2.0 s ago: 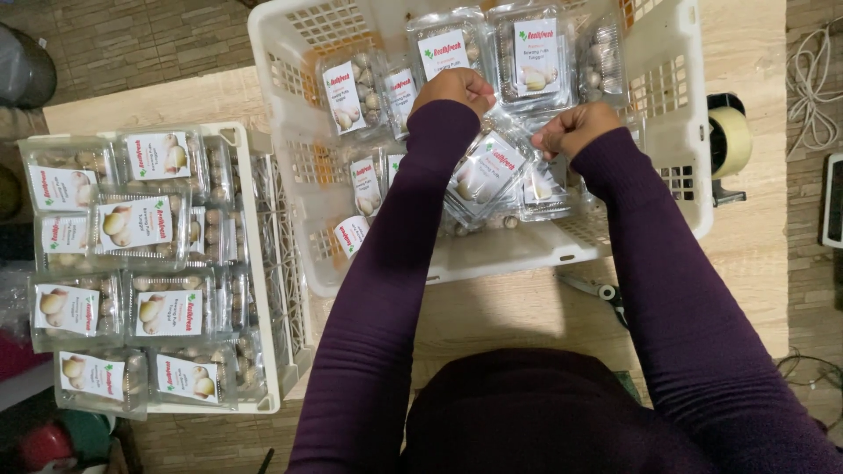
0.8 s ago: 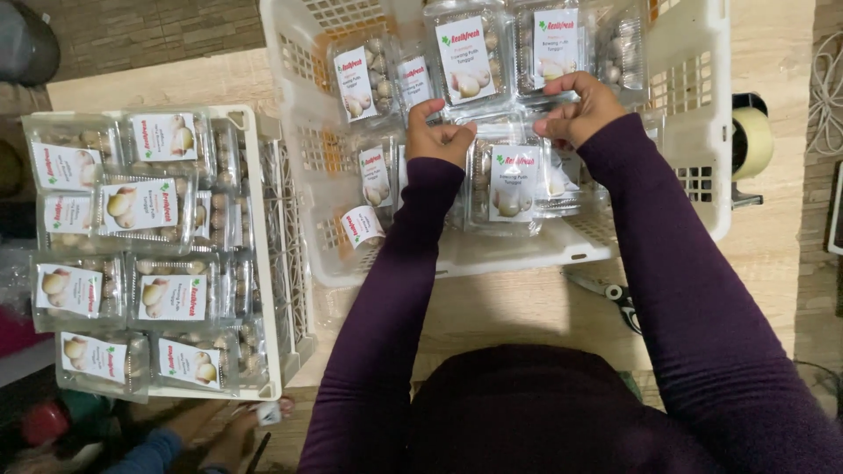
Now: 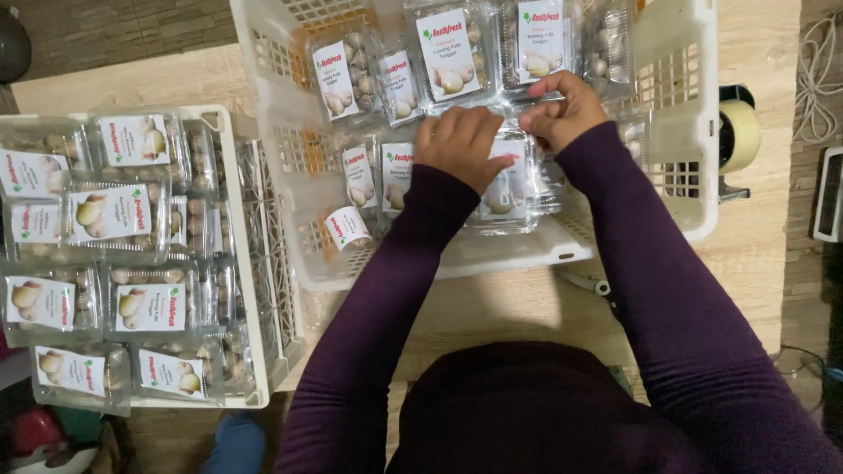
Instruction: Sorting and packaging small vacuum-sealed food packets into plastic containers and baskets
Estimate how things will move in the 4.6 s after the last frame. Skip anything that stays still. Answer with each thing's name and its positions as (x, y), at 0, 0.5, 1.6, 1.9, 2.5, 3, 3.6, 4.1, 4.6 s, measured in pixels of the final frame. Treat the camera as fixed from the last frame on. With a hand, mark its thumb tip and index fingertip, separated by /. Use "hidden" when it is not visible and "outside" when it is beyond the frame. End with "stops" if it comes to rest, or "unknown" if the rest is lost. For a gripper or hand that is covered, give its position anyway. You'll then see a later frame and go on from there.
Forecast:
left hand: (512, 160)/(494, 119) (512, 150)/(489, 113) (494, 139)/(484, 113) (495, 138)/(487, 109) (495, 142)/(491, 109) (500, 143)/(491, 99) (499, 145)/(485, 102) stops
right hand: (522, 121)/(532, 99) (512, 121)/(518, 102) (510, 114)/(501, 112) (510, 116)/(503, 115) (518, 112)/(515, 104) (509, 116)/(496, 116) (508, 115)/(499, 122) (511, 117)/(501, 125) (517, 114)/(509, 122)

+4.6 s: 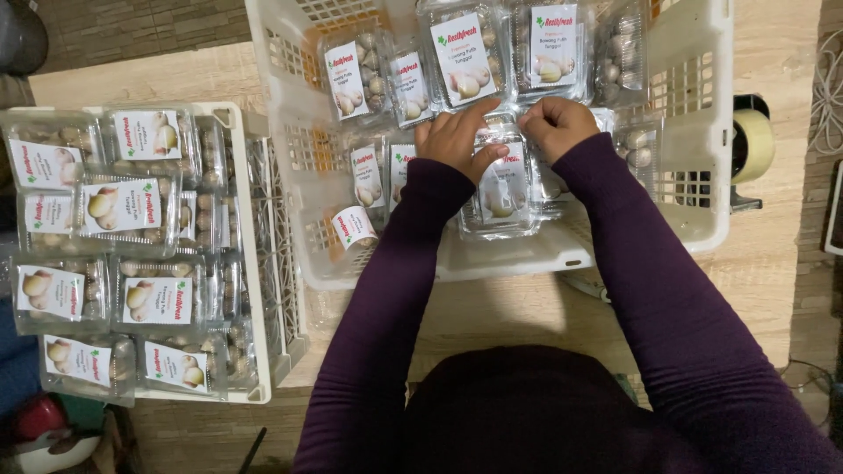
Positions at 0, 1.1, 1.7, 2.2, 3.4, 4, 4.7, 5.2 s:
clear clamshell pack of garlic with label: (499, 179) (500, 184) (508, 193) (508, 191) (510, 179) (504, 172) (492, 151) (492, 154)
strip of clear tape: (504, 122) (502, 127) (496, 138) (496, 138) (494, 124) (491, 116) hidden hidden
left hand: (509, 150)/(494, 104) (507, 158)/(497, 132) (489, 144)/(484, 152) (490, 144)/(472, 159) (473, 133)/(456, 151) (450, 127)/(445, 141) (434, 104)/(430, 106) (701, 303)/(681, 302)
right hand: (529, 120)/(521, 127) (516, 127)/(512, 138) (513, 129)/(510, 141) (511, 130)/(510, 144) (515, 114)/(519, 130) (529, 102)/(529, 126) (723, 120)/(736, 109) (775, 216)/(778, 201)

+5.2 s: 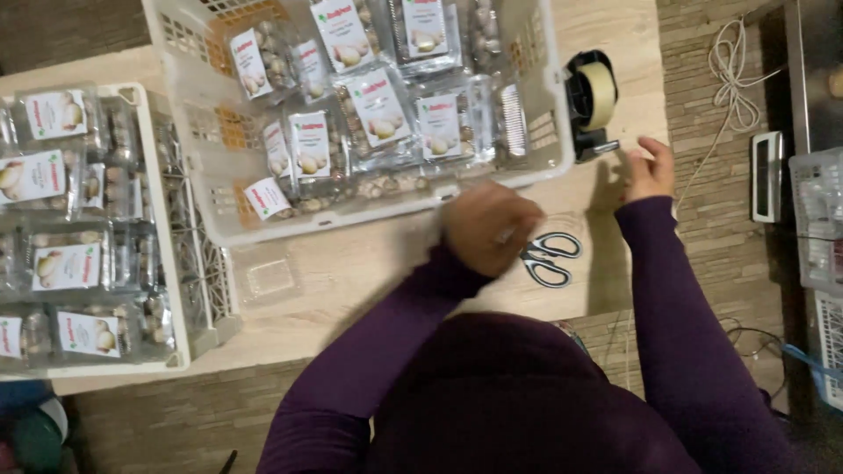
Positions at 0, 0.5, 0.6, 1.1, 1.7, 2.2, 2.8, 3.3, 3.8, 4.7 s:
strip of clear tape: hidden hidden hidden (615, 167) (610, 186) (604, 196) (623, 209) (544, 218) (436, 227) (389, 169)
left hand: (522, 201)/(517, 209) (602, 169)/(586, 151) (604, 167)/(590, 149) (595, 161)/(586, 151) (592, 164)/(585, 151) (606, 166)/(598, 163) (618, 188)/(610, 186) (520, 210)/(481, 189) (396, 222)/(391, 223) (352, 183)/(344, 180)
right hand: (635, 156)/(637, 144) (594, 138)/(592, 139) (593, 140)/(592, 140) (623, 177)/(618, 180) (623, 215)/(619, 219) (617, 217)/(610, 219) (633, 227)/(633, 221) (563, 222)/(565, 222) (470, 225)/(474, 208) (423, 151)/(427, 126)

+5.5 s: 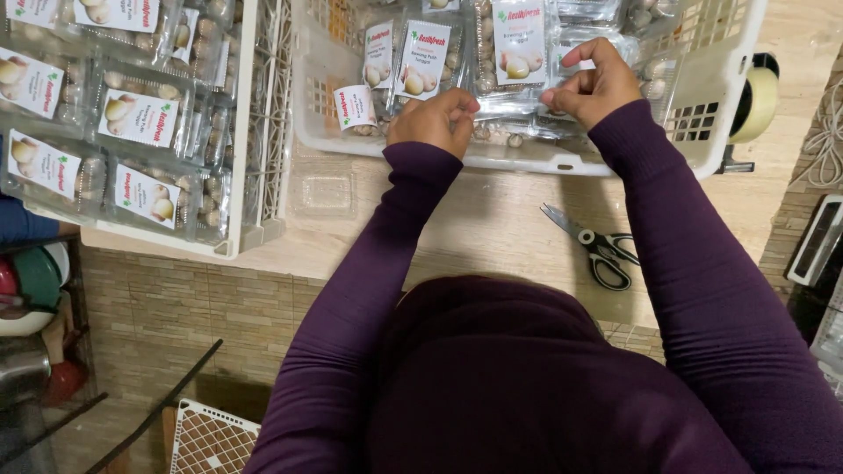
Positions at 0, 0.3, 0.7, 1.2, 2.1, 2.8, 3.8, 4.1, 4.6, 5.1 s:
strip of clear tape: (508, 105) (508, 104) (506, 103) (513, 99) (504, 94) (527, 98) (529, 96) (531, 91) (536, 84) (538, 83)
left hand: (464, 116)/(475, 114) (463, 116)/(476, 106) (459, 115)/(472, 101) (488, 97)/(464, 104) (479, 93)/(472, 102) (523, 99)/(544, 33) (522, 103)/(544, 30) (525, 103)/(544, 28) (516, 97)/(541, 28) (527, 100)/(547, 26)
right hand: (547, 96)/(568, 68) (547, 96)/(568, 68) (542, 99)/(559, 78) (537, 96)/(557, 99) (532, 89)/(560, 101) (535, 103)/(555, 105) (531, 108)/(560, 103) (531, 99)/(561, 104) (542, 94)/(551, 94) (546, 98)/(564, 96)

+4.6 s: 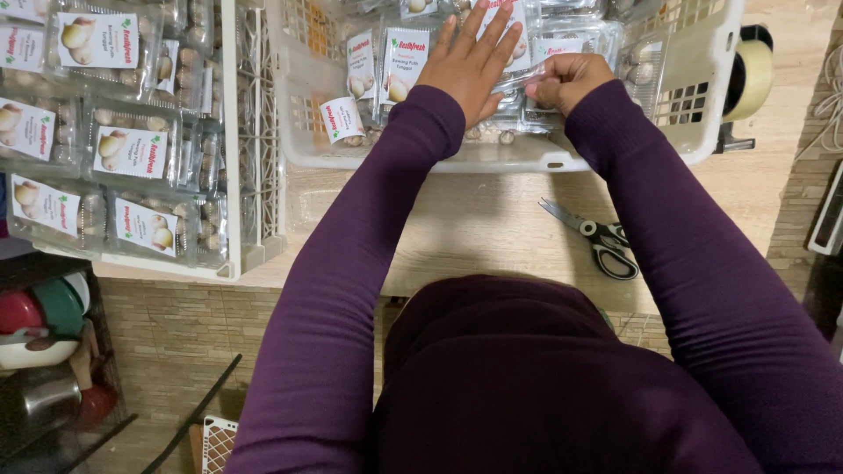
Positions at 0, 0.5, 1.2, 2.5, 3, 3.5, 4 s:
strip of clear tape: (519, 80) (522, 80) (523, 81) (516, 90) (511, 88) (495, 91) (499, 88)
left hand: (501, 95)/(519, 24) (513, 97)/(524, 22) (510, 96)/(522, 23) (508, 91)/(521, 23) (498, 94)/(521, 23) (502, 111)/(504, 121) (477, 90)/(493, 100)
right hand: (527, 90)/(535, 89) (531, 93)/(549, 91) (536, 91)/(548, 83) (519, 90)/(523, 109) (519, 84)/(539, 91) (513, 83)/(536, 95) (507, 86)/(533, 96)

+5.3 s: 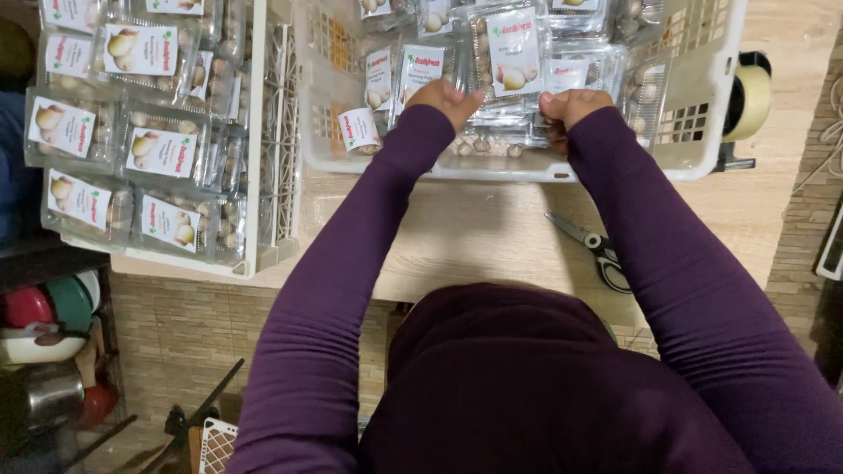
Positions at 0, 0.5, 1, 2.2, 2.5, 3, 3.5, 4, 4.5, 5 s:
clear clamshell pack of garlic with label: (510, 55) (521, 55) (486, 55) (482, 153) (486, 162) (488, 163) (480, 164) (474, 158) (471, 163) (477, 170)
black and white scissors: (593, 241) (593, 241) (596, 244) (586, 213) (588, 212) (588, 214) (585, 219) (576, 228) (571, 239) (575, 245)
left hand: (483, 95)/(457, 99) (500, 83)/(470, 68) (473, 75)/(443, 68) (499, 202)/(487, 151) (506, 204)/(490, 154) (502, 213)/(479, 173) (500, 208)/(477, 162) (486, 200)/(465, 157) (482, 205)/(465, 160) (485, 214)/(476, 171)
right hand: (538, 97)/(550, 107) (634, 95)/(665, 59) (608, 279)/(618, 243) (591, 266)/(566, 210) (594, 260)/(566, 212) (598, 261)/(564, 213) (593, 267)/(565, 217) (591, 273)/(561, 230) (594, 283)/(559, 240) (597, 294)/(564, 250)

